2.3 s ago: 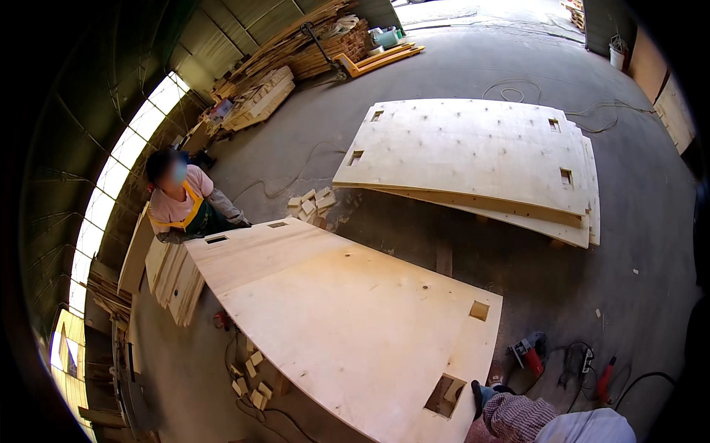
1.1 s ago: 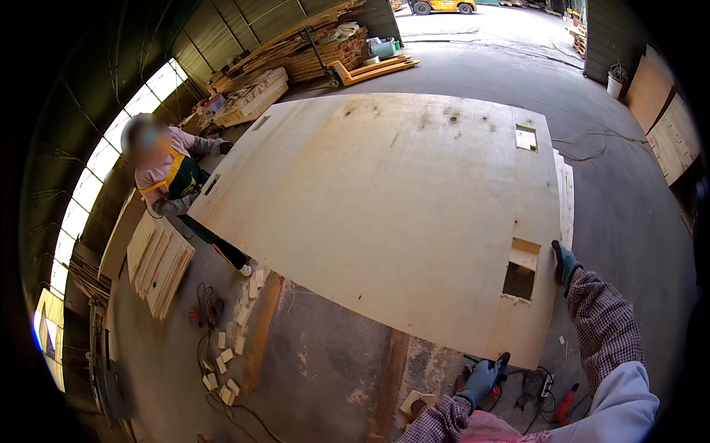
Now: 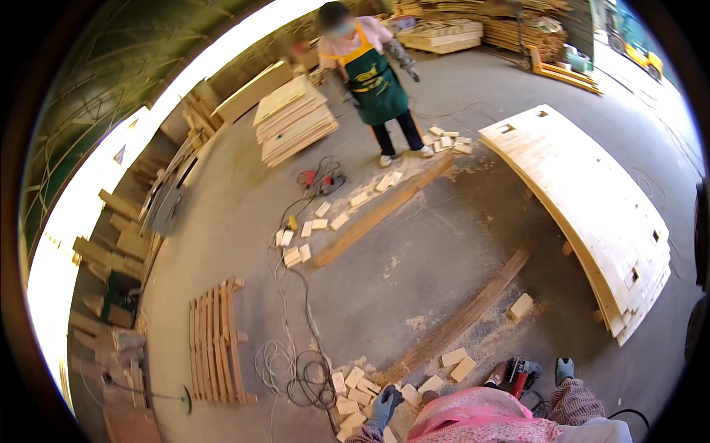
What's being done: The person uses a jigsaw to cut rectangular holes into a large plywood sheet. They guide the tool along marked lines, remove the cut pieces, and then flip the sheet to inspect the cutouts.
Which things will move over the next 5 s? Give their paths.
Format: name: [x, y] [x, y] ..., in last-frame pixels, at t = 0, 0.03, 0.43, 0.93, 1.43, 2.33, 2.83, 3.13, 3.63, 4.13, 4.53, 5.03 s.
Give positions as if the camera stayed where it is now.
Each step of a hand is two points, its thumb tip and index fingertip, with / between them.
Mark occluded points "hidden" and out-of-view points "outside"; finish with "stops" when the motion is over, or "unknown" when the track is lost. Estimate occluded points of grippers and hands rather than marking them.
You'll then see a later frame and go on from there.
left hand: [393, 393]/[394, 389] [386, 395]/[387, 390] outside [358, 386]/[363, 386] [322, 342]/[323, 340] [294, 373]/[302, 374] [335, 382]/[346, 383] [280, 341]/[288, 345] [279, 332]/[289, 337] [276, 326]/[286, 330] [275, 332]/[284, 334] [227, 324]/[234, 325]
right hand: [557, 359]/[559, 360] [554, 356]/[556, 357] [510, 327]/[510, 327] [459, 300]/[461, 302] [455, 252]/[456, 253] [336, 249]/[340, 251] [340, 247]/[344, 249] [326, 234]/[330, 238] [334, 224]/[337, 227] [327, 225]/[329, 227] [303, 235]/[305, 237] [248, 244]/[249, 238]

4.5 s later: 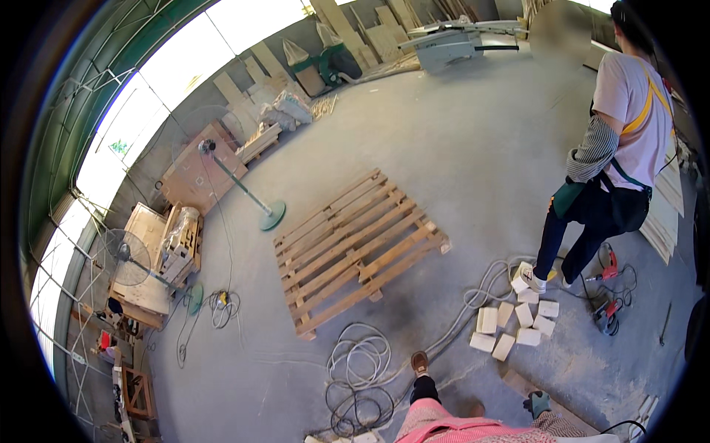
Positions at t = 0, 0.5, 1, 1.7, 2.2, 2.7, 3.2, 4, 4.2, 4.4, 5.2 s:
pencil: hidden hidden hidden hidden hidden hidden [493, 141] [534, 119] [545, 113] [553, 107] [579, 91]
left hand: [380, 424]/[385, 425] [364, 328]/[369, 331] [377, 283]/[382, 288] [432, 207]/[434, 213] [440, 186]/[442, 192] [490, 162]/[488, 169] [500, 148]/[497, 150] [538, 123]/[537, 126] [531, 124]/[529, 129] [538, 123]/[537, 128] [579, 93]/[581, 96]
right hand: [530, 395]/[528, 396] [500, 322]/[511, 312] [520, 332]/[522, 336] [519, 264]/[516, 269] [527, 266]/[525, 272] [562, 238]/[559, 244] [580, 195]/[579, 200] [591, 183]/[590, 188] [604, 180]/[602, 182] [612, 168]/[610, 169] [611, 126]/[619, 129]

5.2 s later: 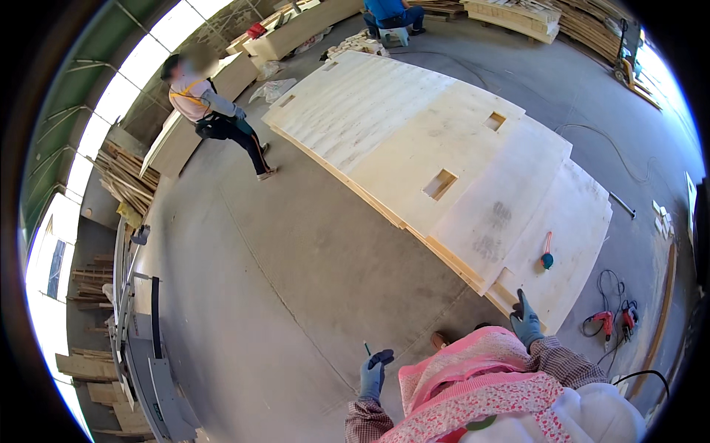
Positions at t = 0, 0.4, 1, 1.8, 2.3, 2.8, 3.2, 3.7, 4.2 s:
two-tone plywood sheet with rectangular cutouts: [386, 124] [386, 124] [386, 124] [375, 119] [387, 123] [401, 123] [404, 123] [407, 131] [404, 139]
left hand: [383, 362]/[388, 353] [425, 292]/[428, 291] [383, 230]/[386, 223] [357, 218]/[362, 229] [364, 213]/[372, 222] [354, 213]/[363, 224] [353, 215]/[364, 225] [356, 212]/[360, 221] [360, 206]/[361, 214]
right hand: [513, 318]/[522, 292] [429, 286]/[413, 268] [477, 218]/[476, 213] [472, 253]/[482, 261] [466, 250]/[468, 261] [447, 251]/[445, 262] [450, 242]/[452, 256] [445, 235]/[450, 253] [445, 235]/[447, 253]

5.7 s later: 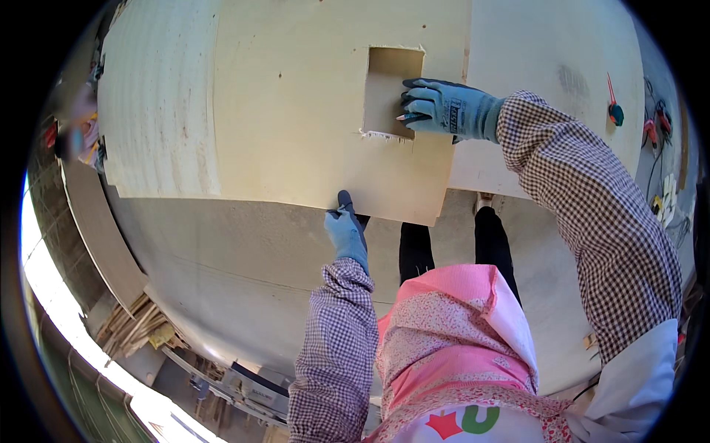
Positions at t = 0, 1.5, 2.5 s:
two-tone plywood sheet with rectangular cutouts: [250, 94] [262, 125] [290, 105]
pencil: [404, 117] [390, 121] hidden
left hand: [342, 190]/[345, 190] [432, 217]/[401, 212] [409, 202]/[422, 213]
right hand: [436, 124]/[411, 118] [438, 144]/[388, 128] [432, 79]/[464, 63]

